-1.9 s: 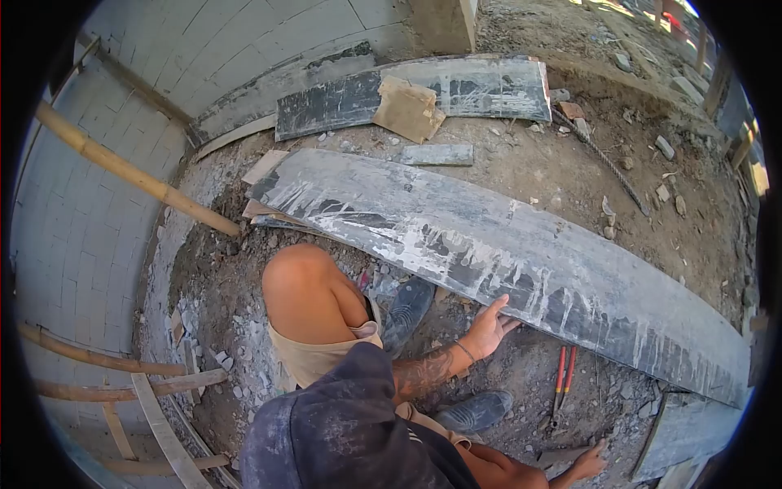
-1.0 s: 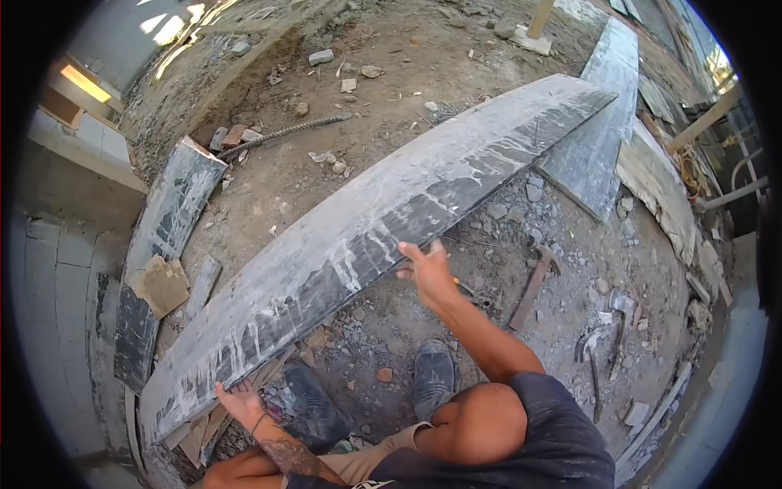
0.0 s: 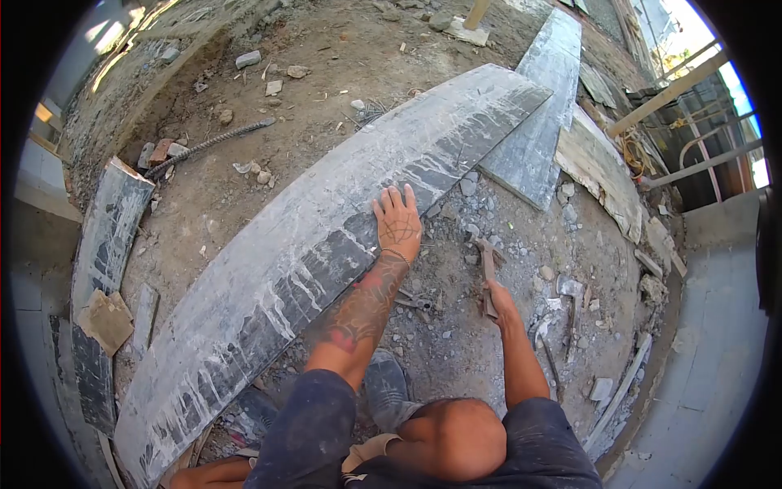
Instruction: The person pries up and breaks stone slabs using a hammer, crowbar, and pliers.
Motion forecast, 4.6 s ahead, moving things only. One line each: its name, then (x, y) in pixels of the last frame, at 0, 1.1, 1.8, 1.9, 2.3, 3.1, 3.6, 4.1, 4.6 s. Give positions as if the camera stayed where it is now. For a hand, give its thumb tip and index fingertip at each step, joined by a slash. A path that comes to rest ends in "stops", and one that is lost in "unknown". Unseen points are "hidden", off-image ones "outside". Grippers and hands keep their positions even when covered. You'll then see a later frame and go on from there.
claw hammer with wooden handle: (490, 275) (504, 150) (495, 182) (533, 207) (550, 176) (571, 135) (565, 112) (569, 100) (570, 96)
left hand: (412, 217)/(407, 186) (407, 220)/(407, 190) (405, 220)/(410, 191) (403, 222)/(408, 189) (431, 210)/(431, 181) (426, 198)/(437, 163) (422, 203)/(438, 166) stops
right hand: (480, 287)/(478, 288) (507, 178)/(517, 185) (506, 210)/(515, 207) (537, 230)/(548, 230) (582, 313)/(585, 322) (565, 145)/(566, 155) (561, 128)/(563, 132) (568, 118)/(571, 123) (567, 112)/(567, 118)

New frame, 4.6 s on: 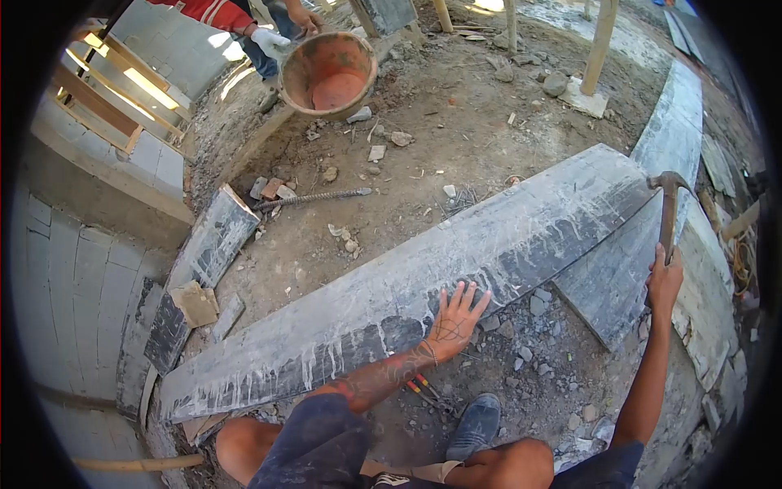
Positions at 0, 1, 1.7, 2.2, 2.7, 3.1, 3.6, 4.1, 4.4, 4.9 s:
long grey cement-stained board: (422, 287) (422, 287) (422, 287) (422, 287) (447, 259) (450, 246) (427, 234) (320, 285) (280, 303) (368, 347)
claw hammer with wooden handle: (668, 220) (680, 207) (661, 204) (640, 224) (645, 235) (572, 405) hidden hidden hidden hidden
nail with thin wire attached: hidden hidden hidden hidden hidden hidden hidden (318, 302) (311, 294) (441, 329)
nail with thin wire attached: hidden hidden hidden hidden hidden hidden hidden hidden (480, 243) (609, 350)
left hand: (464, 322)/(488, 291) (463, 324)/(487, 291) (462, 324)/(486, 289) (460, 326)/(485, 292) (455, 323)/(482, 289) (447, 294)/(475, 259) (419, 260)/(436, 224) (243, 335)/(229, 323) (202, 344)/(189, 333) (246, 381)/(230, 362)
right hand: (658, 245)/(659, 251) (670, 234)/(672, 243) (655, 234)/(660, 239) (636, 249)/(643, 253) (635, 261)/(637, 270) (556, 418)/(560, 424) (512, 205)/(515, 188) (513, 191)/(511, 176) (580, 131)/(575, 108) (667, 228)/(662, 209)

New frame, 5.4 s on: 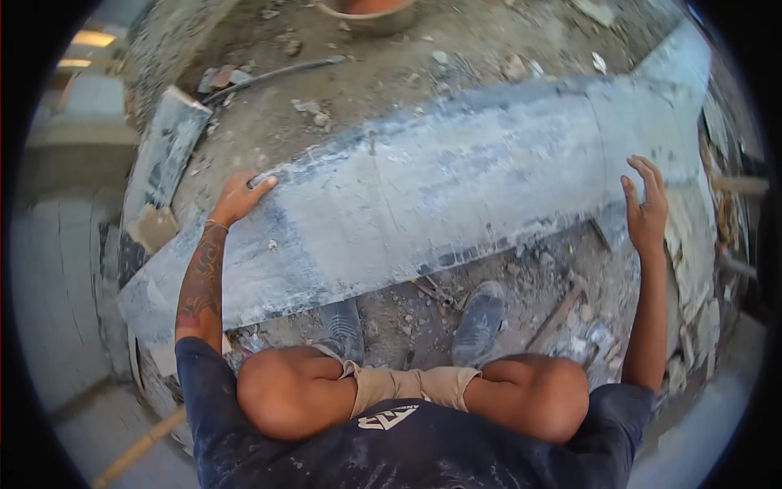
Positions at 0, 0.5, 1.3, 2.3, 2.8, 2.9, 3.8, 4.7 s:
long grey cement-stained board: (422, 189) (379, 215) stops
dark steel crowbar: hidden (584, 370) (584, 370) (513, 168) (536, 144) (523, 125) (530, 134) (486, 108)
pale orange brick: hidden hidden hidden hidden (239, 423) (239, 423) (271, 430) (344, 206)
left hand: (272, 181)/(260, 181) (293, 170)/(288, 171) (301, 183)/(289, 178) (305, 181)/(296, 178) (281, 291)/(281, 287) (249, 321)/(255, 326) (276, 432)/(286, 433) (362, 236)/(352, 193)
right hand: (629, 178)/(633, 161) (433, 414)/(440, 413) (406, 423)/(411, 422) (447, 161)/(457, 165) (434, 167)/(459, 158) (426, 143)/(456, 144) (457, 126)/(470, 127) (407, 74)/(422, 76)

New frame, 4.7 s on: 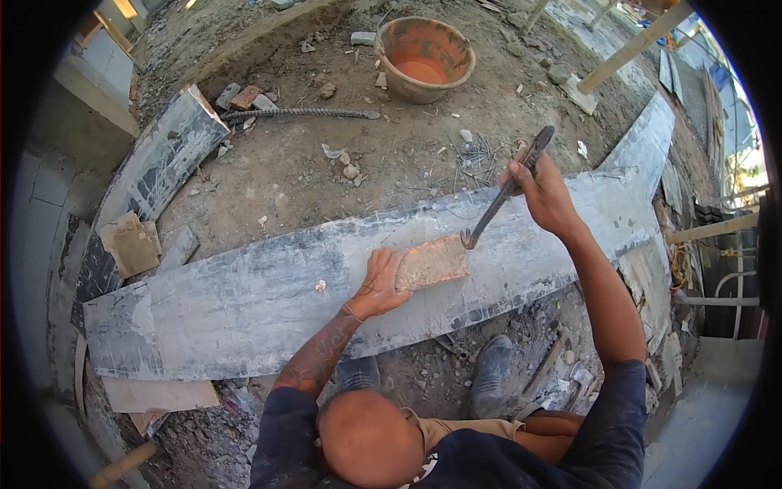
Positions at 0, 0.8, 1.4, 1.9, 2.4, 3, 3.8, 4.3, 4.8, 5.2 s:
dark steel crowbar: (507, 189) (469, 168) (462, 162) (489, 268) (464, 188) (453, 266) (457, 312) (542, 283) (620, 238) (605, 244)
pale orange brick: (430, 263) (436, 249) (441, 248) (439, 244) (425, 245) (421, 245) (430, 242) (426, 249) stops
nail with thin wire attached: hidden hidden hidden hidden hidden (427, 209) (456, 245) (483, 172) (408, 159) (523, 190)
left hand: (409, 293)/(406, 251) (427, 273)/(412, 240) (436, 274)/(419, 236) (435, 270)/(418, 233) (416, 271)/(401, 235) (416, 268)/(401, 236) (417, 265)/(405, 228) (475, 169)/(469, 166) (432, 154)/(431, 151) (544, 196)/(540, 183)
right hand: (514, 164)/(517, 167) (471, 152)/(475, 149) (463, 143)/(469, 141) (504, 288)/(508, 277) (475, 169)/(477, 170) (478, 304)/(483, 288) (459, 358)/(466, 359) (559, 335)/(567, 333) (620, 286)/(621, 290) (585, 283)/(585, 283)

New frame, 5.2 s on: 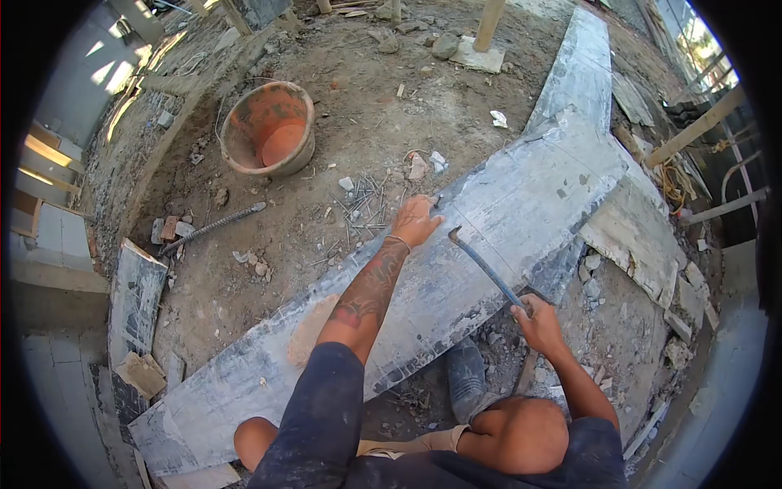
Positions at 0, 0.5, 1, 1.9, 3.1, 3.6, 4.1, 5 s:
red-handled pliers: hidden hidden hidden hidden hidden hidden (400, 413) (420, 274)
dark steel crowbar: (495, 279) (506, 251) (500, 242) (517, 287) (500, 297) stops
nail with thin wire attached: (435, 205) (427, 202) (406, 188) (545, 212) (425, 263) (445, 260) (451, 244) (441, 229)
left hand: (439, 217)/(432, 202) (442, 197)/(436, 200) (415, 179)/(411, 185) (549, 220)/(533, 219) (426, 273)/(425, 274) (446, 271)/(446, 271) (446, 254)/(448, 251) (439, 238)/(439, 240)
right hand: (514, 308)/(517, 303) (509, 294)/(512, 290) (510, 294)/(512, 290) (507, 322)/(512, 319) (408, 408)/(382, 394) (401, 402)/(377, 384) (413, 422)/(414, 422) (416, 287)/(429, 261)

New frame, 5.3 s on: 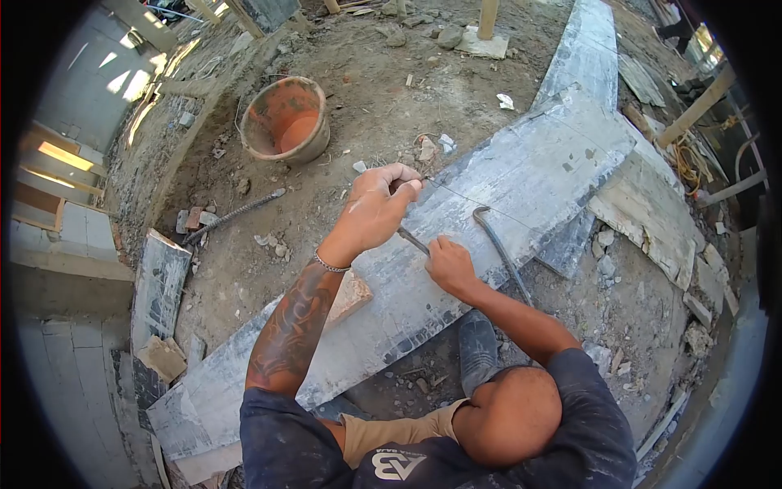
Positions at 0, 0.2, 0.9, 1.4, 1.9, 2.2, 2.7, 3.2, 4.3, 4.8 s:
red-handled pliers: (422, 247) (459, 265) (460, 245) (456, 263) (487, 251) (601, 301) (605, 301) hidden (586, 249) (586, 249)
nail with thin wire attached: (419, 180) (413, 185) (408, 192) (408, 206) (349, 163) hidden hidden hidden hidden hidden
left hand: (416, 185)/(417, 188) (408, 188)/(407, 189) (407, 196)/(402, 200) (407, 208)/(404, 215) (367, 165)/(366, 168) (346, 184)/(334, 166) (404, 254)/(390, 221) (406, 259)/(387, 222) unknown
right hand: (431, 258)/(435, 250) (456, 273)/(463, 272) (451, 256)/(459, 253) (452, 294)/(463, 297) (470, 277)/(486, 289) (605, 291)/(594, 287) (595, 306)/(594, 311) (569, 187)/(576, 182) (540, 106)/(542, 107) (534, 115)/(548, 120)

